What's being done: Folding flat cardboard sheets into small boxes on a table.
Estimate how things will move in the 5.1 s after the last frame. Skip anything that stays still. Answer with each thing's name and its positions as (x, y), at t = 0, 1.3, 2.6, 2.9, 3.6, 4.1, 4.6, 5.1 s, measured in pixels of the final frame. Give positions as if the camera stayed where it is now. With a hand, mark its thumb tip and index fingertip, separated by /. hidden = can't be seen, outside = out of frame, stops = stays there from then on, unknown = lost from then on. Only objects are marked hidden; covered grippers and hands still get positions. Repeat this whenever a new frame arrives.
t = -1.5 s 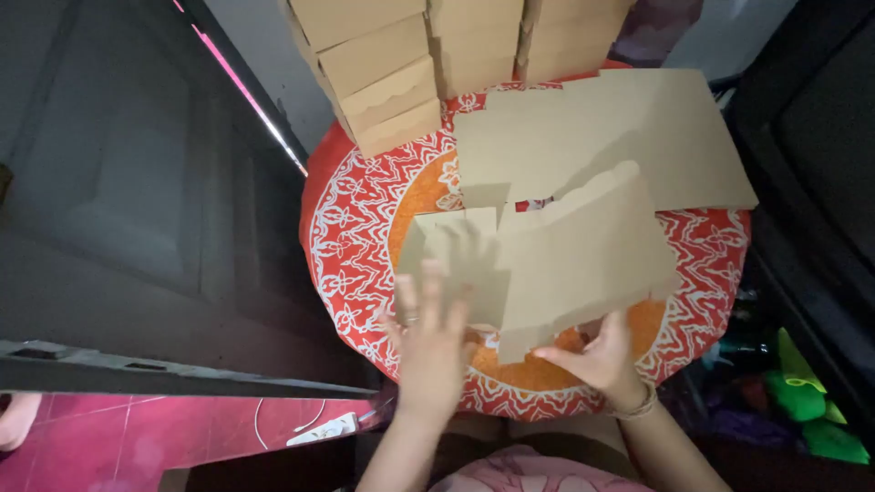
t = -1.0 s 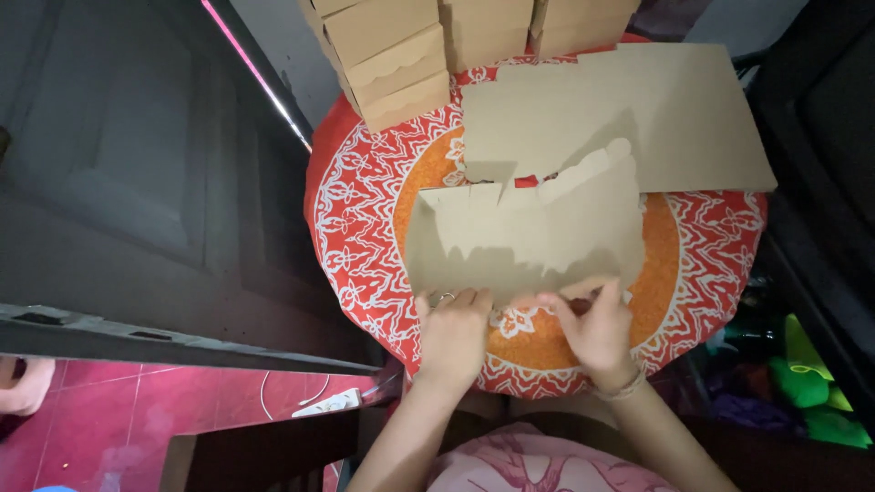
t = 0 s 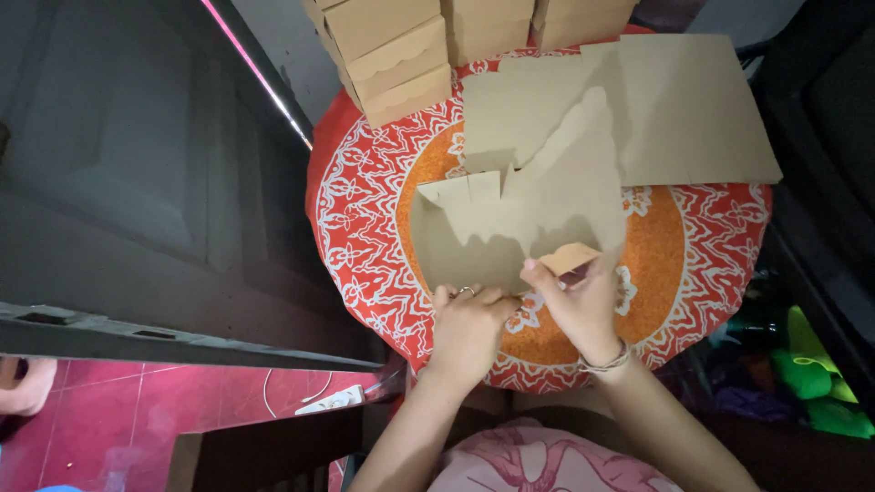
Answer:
foldable brown cardboard box: (526, 223) (556, 256) (543, 244) (553, 257) (567, 258) stops
left hand: (508, 311)/(516, 314) (482, 299)/(469, 310) (494, 294)/(475, 289) (503, 312)/(484, 310) (513, 311)/(491, 301) (519, 310)/(498, 304) (521, 309)/(498, 302) (514, 308)/(487, 303)
right hand: (526, 265)/(552, 251) (525, 309)/(523, 322) (507, 286)/(499, 286) (513, 293)/(519, 309) (535, 300)/(533, 311) (531, 296)/(520, 295) (534, 299)/(526, 299) (525, 298)/(516, 299)

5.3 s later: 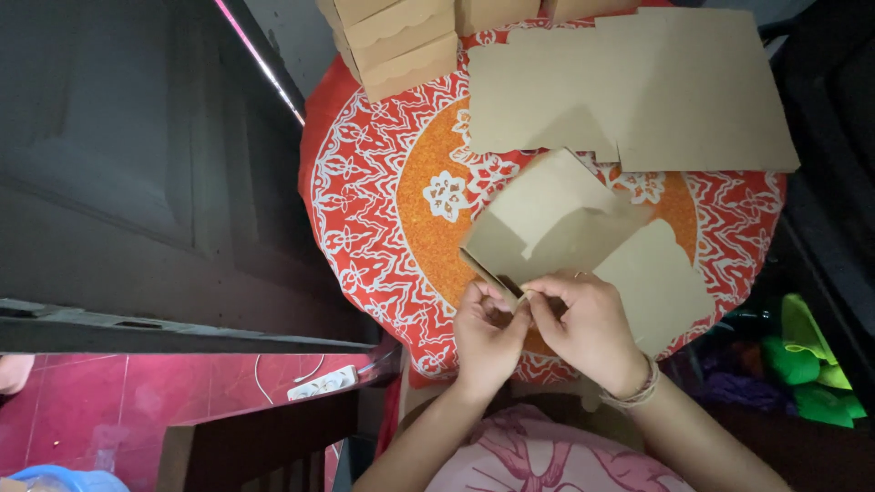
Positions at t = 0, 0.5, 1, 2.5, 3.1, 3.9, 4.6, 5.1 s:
foldable brown cardboard box: (581, 249) (576, 246) (571, 277) (520, 287) (508, 271) (503, 279) stops
left hand: (525, 300)/(500, 298) (529, 307)/(503, 292) (504, 302)/(489, 285) (581, 331)/(573, 337) (578, 294)/(574, 278) (554, 291)/(561, 296) stops
right hand: (535, 288)/(521, 294) (527, 293)/(524, 293) (528, 323)/(517, 301) (621, 260)/(613, 245) (595, 290)/(607, 264) (579, 296)/(598, 263) (572, 291)/(589, 267) (568, 288)/(586, 267)

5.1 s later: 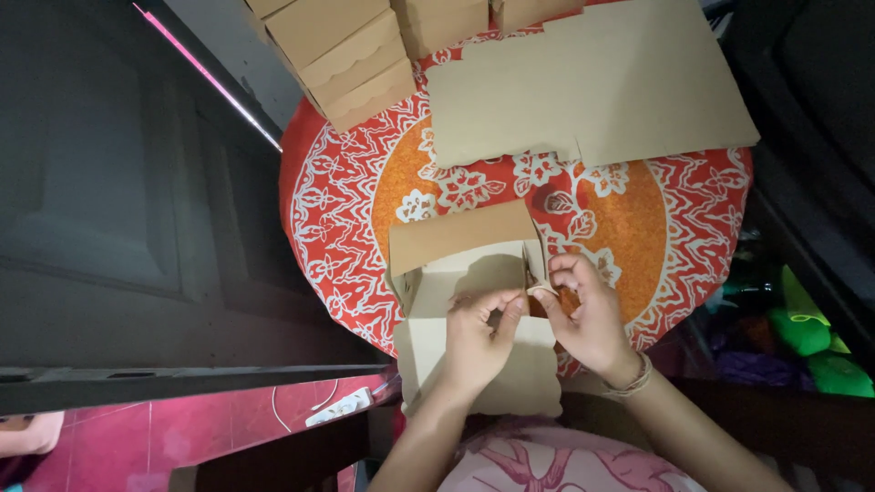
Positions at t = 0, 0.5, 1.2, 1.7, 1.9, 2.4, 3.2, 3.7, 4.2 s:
foldable brown cardboard box: (469, 287) (472, 287) (472, 289) (474, 294) (476, 296) (478, 301) (547, 282) (533, 252) (537, 239)
left hand: (518, 294)/(527, 299) (517, 294)/(531, 298) (529, 300)/(528, 290) (523, 290)/(517, 290) (516, 287)/(517, 292) (537, 290)/(536, 283) (460, 396)/(439, 307) (443, 315)/(421, 285) (447, 316)/(449, 308)
right hand: (537, 290)/(552, 268) (536, 295)/(547, 276) (546, 298)/(554, 269) (527, 309)/(549, 282) (530, 303)/(550, 300) (537, 296)/(544, 275) (607, 242)/(610, 189) (603, 224)/(663, 158) (477, 330)/(455, 283)

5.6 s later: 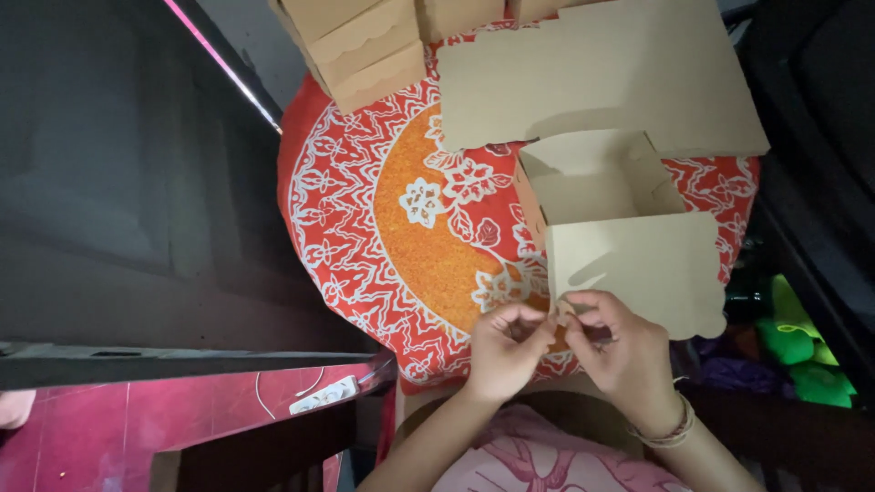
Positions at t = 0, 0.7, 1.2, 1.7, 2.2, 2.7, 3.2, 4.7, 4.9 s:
left hand: (556, 317)/(553, 329) (555, 322)/(553, 328) (552, 323)/(551, 328) (552, 323)/(552, 325) (554, 326)/(551, 330) (554, 325)/(549, 324) (552, 324)/(548, 324) (561, 329)/(537, 319) (546, 321)/(539, 327)
right hand: (568, 324)/(570, 299) (577, 323)/(569, 311) (569, 327)/(564, 314) (570, 327)/(563, 314) (570, 331)/(562, 315) (569, 327)/(562, 315) (565, 326)/(560, 314) (556, 324)/(551, 317) (550, 319)/(548, 316)

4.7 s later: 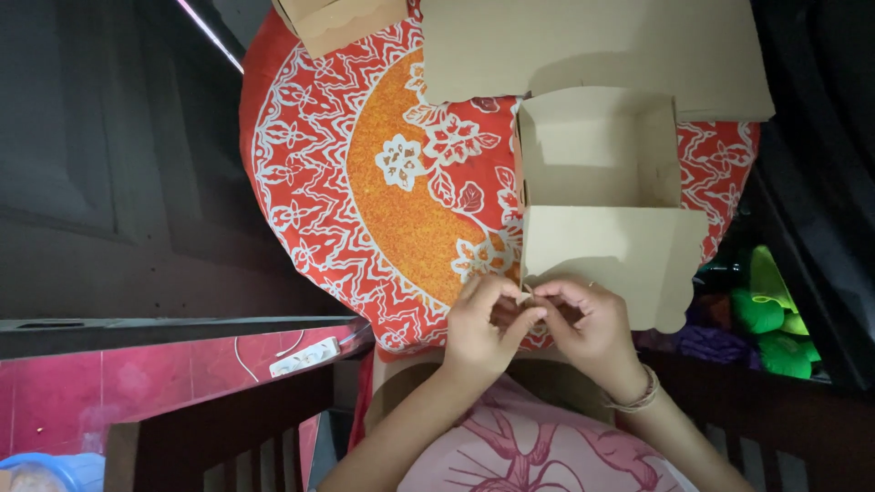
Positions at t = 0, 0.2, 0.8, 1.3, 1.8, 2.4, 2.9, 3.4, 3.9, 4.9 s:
foldable brown cardboard box: (604, 209) (604, 212) (603, 222) (595, 220) (594, 220) (592, 220) (582, 223) (591, 221) (589, 220) (559, 224)
left hand: (542, 306)/(517, 295) (526, 297)/(518, 304) (514, 301)/(508, 313) (502, 298)/(497, 295) (499, 288)/(496, 293) (492, 287)/(488, 295) (479, 282)/(472, 276) (490, 295)/(489, 297) (490, 286)/(487, 279) (449, 257)/(441, 282)
right hand: (536, 300)/(531, 293) (530, 295)/(528, 292) (524, 301)/(523, 302) (515, 295)/(512, 293) (506, 290)/(505, 289) (506, 288)/(504, 289) (543, 289)/(538, 278) (496, 289)/(496, 287) (502, 284)/(500, 286) (623, 266)/(647, 261)

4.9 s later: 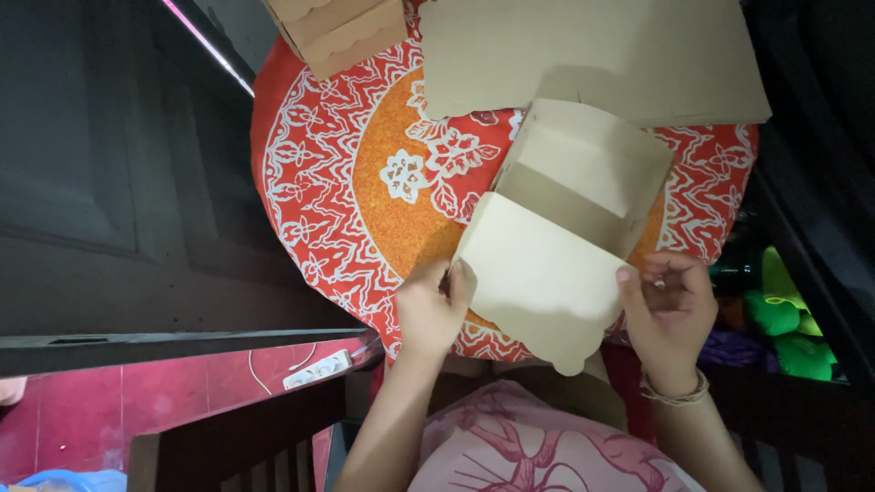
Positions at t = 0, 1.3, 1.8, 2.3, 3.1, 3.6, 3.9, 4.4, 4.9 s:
foldable brown cardboard box: (561, 230) (549, 203) (549, 202) (544, 196) (549, 186) stops
left hand: (454, 265)/(447, 290) (527, 310)/(528, 314) (531, 322)/(521, 290) (536, 324)/(529, 326) (521, 307)/(518, 300) (537, 286)/(530, 297) (542, 291)/(534, 298) (530, 306)/(535, 286) (530, 308)/(531, 296)
right hand: (626, 269)/(649, 263) (587, 285)/(587, 249) (562, 256)/(589, 239) (548, 278)/(580, 256) (545, 305)/(561, 293) (551, 299)/(594, 268) (548, 301)/(591, 266) (544, 297)/(586, 259) (547, 299)/(585, 260)

